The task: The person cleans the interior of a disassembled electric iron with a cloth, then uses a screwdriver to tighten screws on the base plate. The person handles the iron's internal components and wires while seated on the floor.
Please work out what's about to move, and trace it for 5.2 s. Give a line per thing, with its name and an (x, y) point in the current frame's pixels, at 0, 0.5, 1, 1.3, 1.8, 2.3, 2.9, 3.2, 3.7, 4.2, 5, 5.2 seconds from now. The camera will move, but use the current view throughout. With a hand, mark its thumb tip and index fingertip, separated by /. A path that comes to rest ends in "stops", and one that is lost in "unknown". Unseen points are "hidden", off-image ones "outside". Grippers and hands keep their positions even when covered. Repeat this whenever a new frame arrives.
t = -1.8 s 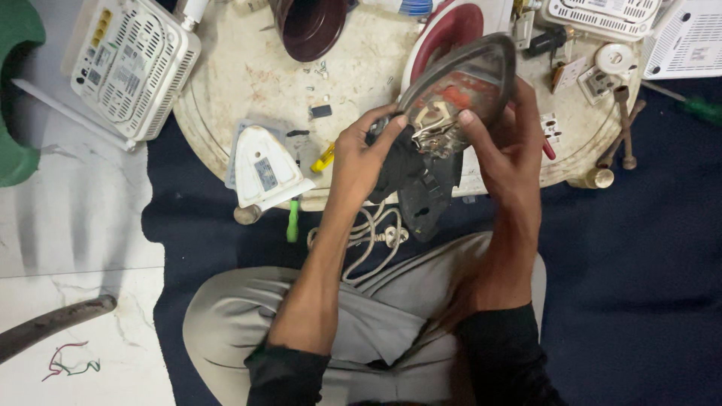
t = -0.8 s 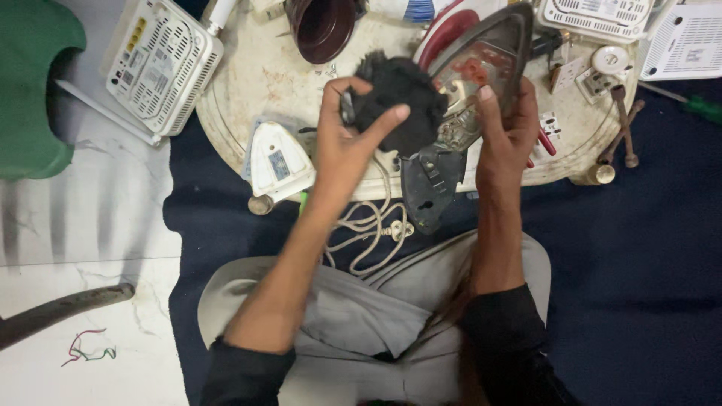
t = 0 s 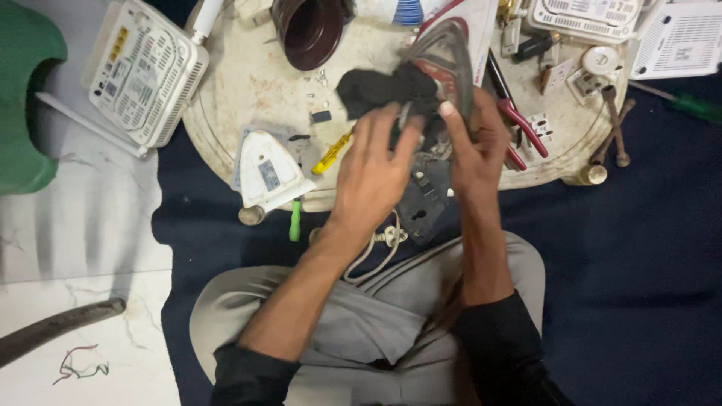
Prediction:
black cloth: (386, 92) (390, 70) (374, 91) (380, 89) (375, 95) (378, 100) (376, 127) (403, 85) (399, 136) (399, 142) (405, 111) (397, 120)
metal iron soleplate with red sealant: (442, 70) (464, 72) (466, 78) (468, 73) (468, 88) (493, 87) (508, 83) (482, 93) (474, 99) (484, 95) (478, 71) (461, 71)
left hand: (413, 140)/(417, 107) (403, 140)/(423, 102) (390, 149)/(409, 105) (396, 151)/(428, 104) (370, 126)/(374, 81) (381, 149)/(409, 106) (383, 151)/(396, 117) (383, 132)/(397, 93) (383, 141)/(390, 100) (382, 145)/(391, 104) (432, 180)/(454, 135) (425, 174)/(457, 139)
right hand: (445, 106)/(454, 84) (469, 104)/(476, 80) (478, 97)/(487, 73) (477, 100)/(484, 78) (491, 102)/(497, 78) (521, 100)/(522, 82) (542, 104)/(555, 77) (501, 112)/(512, 83) (495, 119)/(511, 99) (506, 118)/(519, 96) (482, 98)/(495, 95) (467, 102)/(476, 101)

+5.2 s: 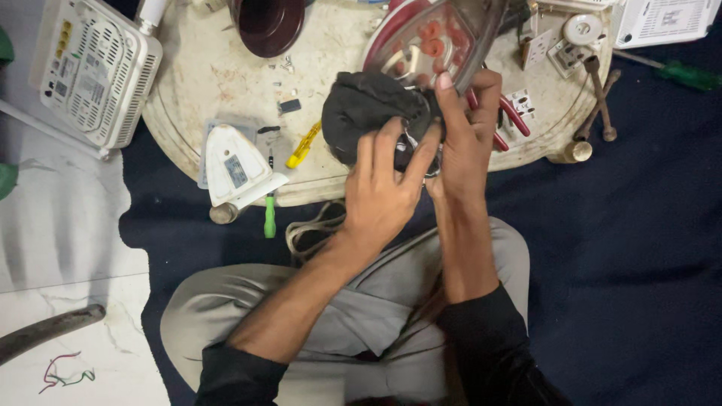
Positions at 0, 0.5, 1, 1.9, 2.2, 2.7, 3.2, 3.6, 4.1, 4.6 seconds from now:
black cloth: (372, 108) (360, 124) (335, 106) (308, 92) (420, 136) (351, 118) (374, 120) (379, 125) (361, 150) (328, 127)
metal iron soleplate with red sealant: (438, 51) (431, 62) (458, 62) (462, 65) (461, 57) (474, 66) (480, 69) (477, 66) (477, 69) (482, 78)
left hand: (407, 164)/(436, 126) (408, 169)/(408, 137) (373, 157)/(373, 133) (299, 122)/(267, 106) (329, 138)/(317, 125) (327, 122)/(315, 99) (392, 155)/(394, 123) (399, 162)/(398, 133) (350, 121)/(353, 119) (314, 127)/(280, 103)
right hand: (445, 85)/(456, 83) (443, 88)/(454, 90) (481, 84)/(493, 81) (490, 72)/(498, 67) (481, 79)/(491, 76) (507, 79)/(515, 69) (508, 89)/(512, 80) (505, 85)/(514, 71) (507, 82)/(509, 71) (505, 97)/(523, 71)

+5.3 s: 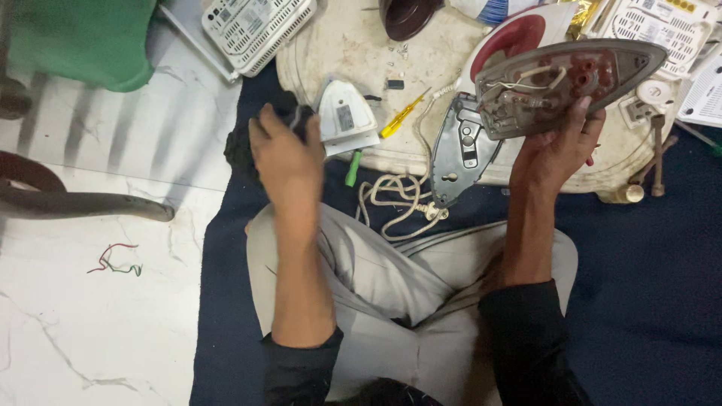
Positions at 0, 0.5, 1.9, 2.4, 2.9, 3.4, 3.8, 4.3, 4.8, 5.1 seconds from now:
black cloth: (257, 141) (239, 170) stops
metal iron soleplate with red sealant: (558, 86) (523, 61) (499, 63) (505, 65) (508, 66) (507, 66) (510, 66) (507, 66) (519, 52) (531, 45)
dark grey plastic iron cover plate: (463, 149) (436, 146) (430, 178) (434, 182) (431, 182) (433, 181) (437, 178) (437, 178) (468, 85) (478, 78)
left hand: (313, 113)/(258, 97) (418, 121)/(401, 93) (414, 130)/(411, 118) (412, 135)/(408, 126) (415, 134)/(414, 122) (410, 134)/(407, 126) (414, 131)/(413, 126) (396, 145)/(417, 123) (425, 120)/(415, 96) (435, 97)/(427, 88)
right hand: (587, 104)/(586, 90) (555, 77)/(565, 52) (554, 55)/(541, 34) (566, 55)/(553, 38) (565, 68)/(564, 42) (567, 64)/(563, 45) (572, 66)/(569, 49) (569, 66)/(563, 47) (548, 63)/(543, 44) (539, 57)/(532, 40)

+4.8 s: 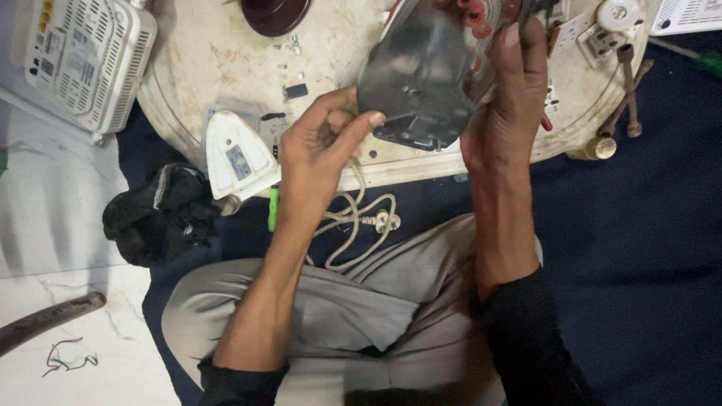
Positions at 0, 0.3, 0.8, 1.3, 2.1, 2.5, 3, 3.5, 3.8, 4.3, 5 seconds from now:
metal iron soleplate with red sealant: (479, 28) (492, 18) (476, 44) (473, 42) (469, 38) (456, 40) (430, 45) (406, 60) (406, 59) (406, 54) (408, 49)
dark grey plastic iron cover plate: (420, 77) (427, 72) (418, 72) (419, 72) (414, 61) (399, 57) (388, 68) (394, 72) (396, 69) (396, 66) (399, 61)
left hand: (375, 122)/(362, 92) (379, 99)/(371, 86) (377, 91)/(372, 98) (382, 86)/(368, 98) (371, 89)/(361, 75) (435, 136)/(335, 57) (426, 134)/(329, 63) (429, 134)/(331, 67) (431, 132)/(333, 64) (428, 129)/(329, 65) (435, 130)/(329, 61)
right hand: (514, 41)/(509, 14) (502, 35)/(493, 11) (479, 37)/(459, 15) (479, 32)/(447, 25) (477, 34)/(449, 12) (466, 44)/(449, 17) (449, 58)/(426, 30) (462, 65)/(433, 36) (464, 61)/(432, 40) (459, 60)/(429, 30) (433, 71)/(432, 39)

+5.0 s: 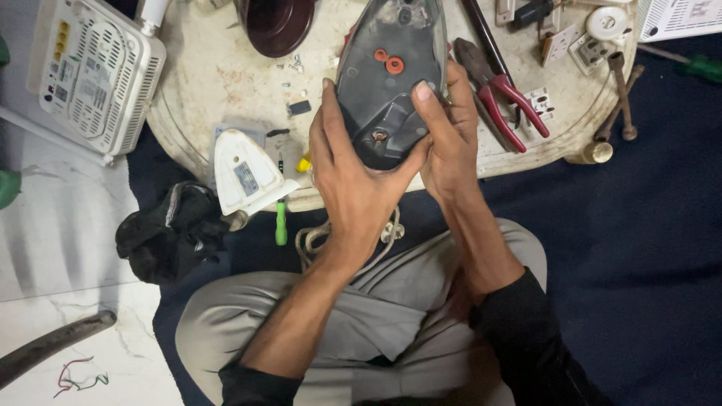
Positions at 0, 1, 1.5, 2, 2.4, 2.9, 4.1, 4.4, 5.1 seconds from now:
metal iron soleplate with red sealant: (398, 72) (414, 73) (401, 67) (406, 75) (399, 79) (405, 78) (398, 76) (400, 78) (393, 75)
dark grey plastic iron cover plate: (390, 83) (380, 90) (351, 93) (381, 92) (387, 92) (400, 94) (394, 92) (395, 92) (390, 88)
left hand: (427, 146)/(324, 86) (424, 150)/(326, 94) (418, 154)/(325, 98) (420, 152)/(330, 88) (423, 148)/(329, 94) (355, 111)/(349, 94) (352, 110)/(347, 105) stops
right hand: (422, 91)/(421, 62) (395, 117)/(415, 70) (381, 130)/(414, 61) (399, 105)/(413, 86) (412, 103)/(421, 73) (423, 93)/(434, 74) (416, 92)/(424, 66) (416, 90)/(424, 70) (411, 86)/(413, 62)

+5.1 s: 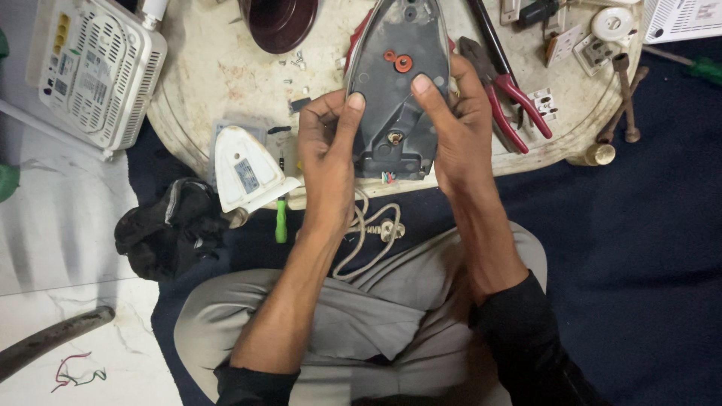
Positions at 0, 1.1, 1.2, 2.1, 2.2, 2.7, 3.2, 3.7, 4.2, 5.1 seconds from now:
metal iron soleplate with red sealant: (400, 72) (421, 65) (422, 66) (436, 82) (437, 83) (435, 82) (435, 80) (451, 73) (448, 74) (443, 80)
dark grey plastic iron cover plate: (397, 86) (409, 76) (412, 75) (405, 73) (404, 72) (409, 73) (409, 71) (415, 69) (413, 72) (404, 75)
left hand: (353, 103)/(350, 99) (415, 145)/(356, 70) (422, 179)/(413, 112) (409, 162)/(400, 111) (406, 164)/(400, 112) (411, 162)/(407, 110) (402, 142)/(408, 108) (419, 150)/(418, 133) (416, 152)/(417, 136) (417, 153)/(406, 141)
right hand: (419, 84)/(421, 59) (430, 77)/(433, 46) (436, 76)/(440, 48) (426, 89)/(432, 31) (424, 91)/(429, 33) (424, 92)/(427, 40) (425, 91)/(424, 48) (427, 92)/(441, 38) (425, 99)/(443, 44) (418, 103)/(436, 44)

